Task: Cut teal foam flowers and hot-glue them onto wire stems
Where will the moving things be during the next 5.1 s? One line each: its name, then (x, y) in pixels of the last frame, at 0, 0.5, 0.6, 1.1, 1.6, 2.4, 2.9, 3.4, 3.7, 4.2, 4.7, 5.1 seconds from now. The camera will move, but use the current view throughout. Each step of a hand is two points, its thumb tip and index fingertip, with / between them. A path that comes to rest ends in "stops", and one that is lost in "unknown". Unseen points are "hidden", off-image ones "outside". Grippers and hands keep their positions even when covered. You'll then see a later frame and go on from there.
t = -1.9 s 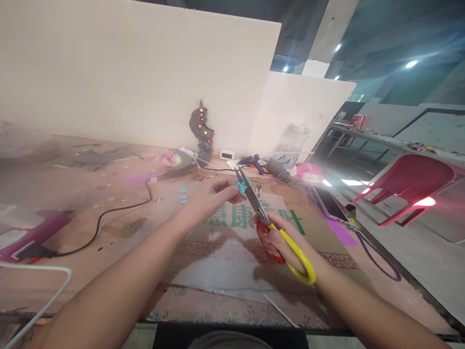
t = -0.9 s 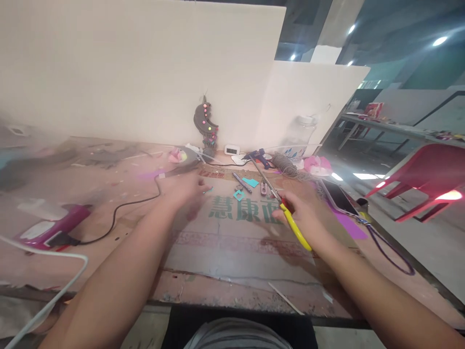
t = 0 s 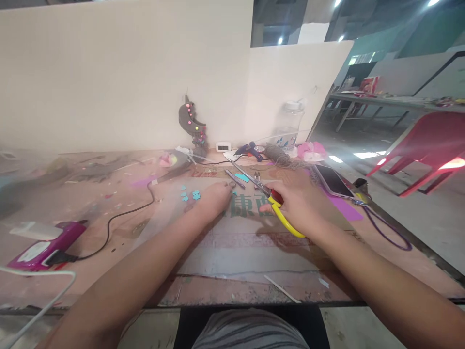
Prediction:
yellow and red scissors: (270, 198) (280, 161) (276, 146) (275, 140) (276, 150) (259, 164) (254, 172) (255, 170) stops
teal foam strip with flower outline: (243, 177) (243, 177) (246, 177) (248, 154) (254, 157) (226, 138) (229, 147) stops
left hand: (233, 195)/(234, 200) (242, 178)/(244, 176) (246, 182)/(246, 176) (244, 160)/(242, 164) (241, 160)/(245, 146) (222, 137)/(221, 148) (227, 146)/(226, 155) stops
right hand: (259, 205)/(263, 195) (269, 172)/(272, 165) (262, 154)/(265, 149) (262, 143)/(262, 143) (262, 159)/(262, 150) (260, 167)/(250, 173) (253, 177)/(243, 179) (253, 174)/(247, 180) (252, 171)/(248, 180) stops

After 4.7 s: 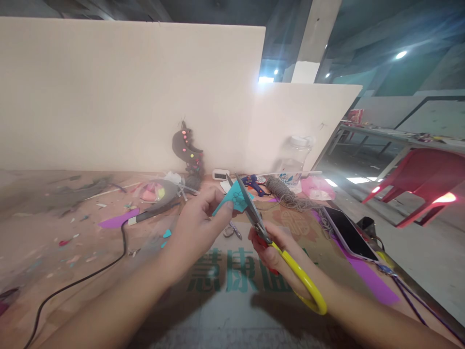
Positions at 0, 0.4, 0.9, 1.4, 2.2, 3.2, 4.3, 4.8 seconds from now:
teal foam strip with flower outline: (235, 199) (233, 199) (236, 205) (248, 210) (249, 209) (243, 206) (229, 195) (229, 188)
left hand: (232, 202)/(223, 216) (229, 202)/(224, 214) (237, 202)/(234, 219) (249, 210)/(247, 232) (251, 213)/(251, 233) (244, 206)/(240, 228) (230, 193)/(227, 208) (240, 198)/(236, 207)
right hand: (263, 249)/(256, 249) (263, 252)/(253, 245) (268, 255)/(256, 249) (274, 255)/(253, 245) (272, 251)/(254, 244) (269, 249)/(252, 242) (262, 252)/(251, 245) (270, 253)/(252, 245)

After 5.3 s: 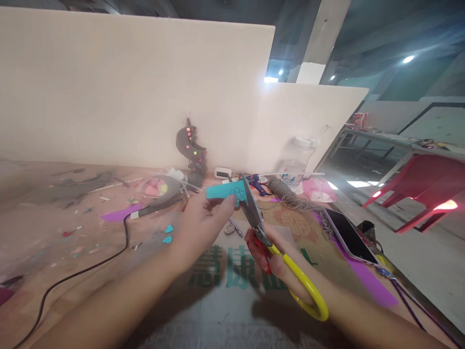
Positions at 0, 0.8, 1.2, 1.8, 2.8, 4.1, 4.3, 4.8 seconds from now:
teal foam strip with flower outline: (227, 192) (232, 197) (232, 195) (231, 194) (246, 202) (243, 205) (240, 203) (236, 200)
left hand: (235, 195)/(239, 201) (239, 202)/(243, 211) (239, 202)/(242, 209) (236, 203)/(237, 211) (242, 201)/(239, 219) (241, 202)/(234, 217) (239, 200)/(229, 215) (234, 192)/(225, 206)
right hand: (276, 261)/(248, 241) (276, 257)/(249, 242) (273, 258)/(250, 243) (269, 257)/(253, 248) (280, 251)/(255, 242) (278, 249)/(254, 243) (277, 249)/(257, 246) (273, 251)/(254, 244)

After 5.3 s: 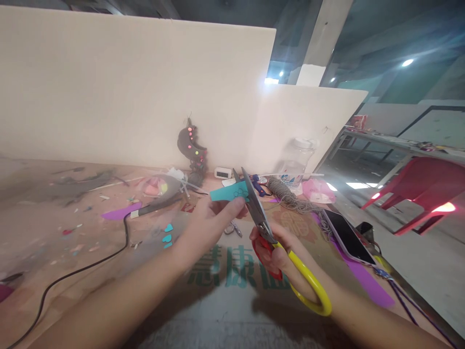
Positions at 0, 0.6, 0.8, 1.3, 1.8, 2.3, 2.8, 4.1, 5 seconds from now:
left hand: (245, 198)/(243, 211) (249, 206)/(251, 211) (248, 205)/(251, 211) (247, 202)/(245, 213) (242, 198)/(236, 214) (243, 199)/(235, 214) (238, 196)/(232, 212) (239, 198)/(230, 213) (244, 199)/(237, 218)

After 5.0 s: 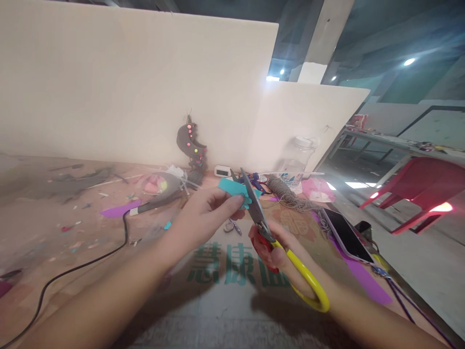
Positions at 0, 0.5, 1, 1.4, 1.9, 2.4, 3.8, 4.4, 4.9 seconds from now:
teal foam strip with flower outline: (237, 190) (237, 198) (237, 193) (237, 195) (233, 187) (233, 185) (247, 193) (255, 191) (254, 192)
left hand: (244, 197)/(237, 216) (253, 204)/(245, 226) (248, 201)/(247, 211) (249, 202)/(247, 216) (242, 195)/(232, 214) (239, 192)/(230, 211) (249, 206)/(246, 218) (244, 197)/(237, 212) (242, 197)/(235, 211)

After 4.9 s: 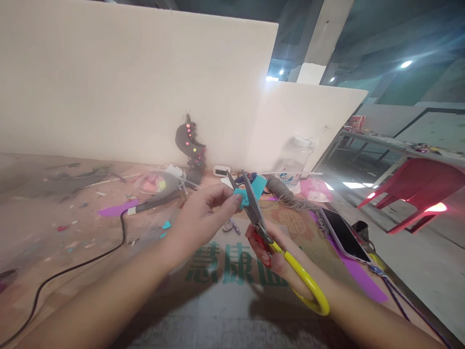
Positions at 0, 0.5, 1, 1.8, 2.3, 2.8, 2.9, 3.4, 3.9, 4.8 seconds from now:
teal foam strip with flower outline: (253, 191) (253, 192) (251, 198) (247, 190) (242, 189) (242, 192) (243, 192) (242, 191) (242, 190) (250, 195)
left hand: (241, 196)/(234, 211) (241, 196)/(232, 212) (236, 198)/(225, 213) (239, 202)/(231, 220) (242, 199)/(237, 208) (244, 201)/(236, 213) (245, 201)/(235, 214) (244, 201)/(236, 212) (237, 192)/(229, 204) (243, 204)/(236, 212)
right hand: (276, 259)/(249, 241) (277, 256)/(252, 245) (268, 254)/(252, 247) (275, 252)/(250, 241) (276, 254)/(253, 246) (275, 251)/(250, 241) (274, 251)/(250, 241) (273, 248)/(252, 242) (268, 251)/(250, 244) (273, 256)/(249, 240)

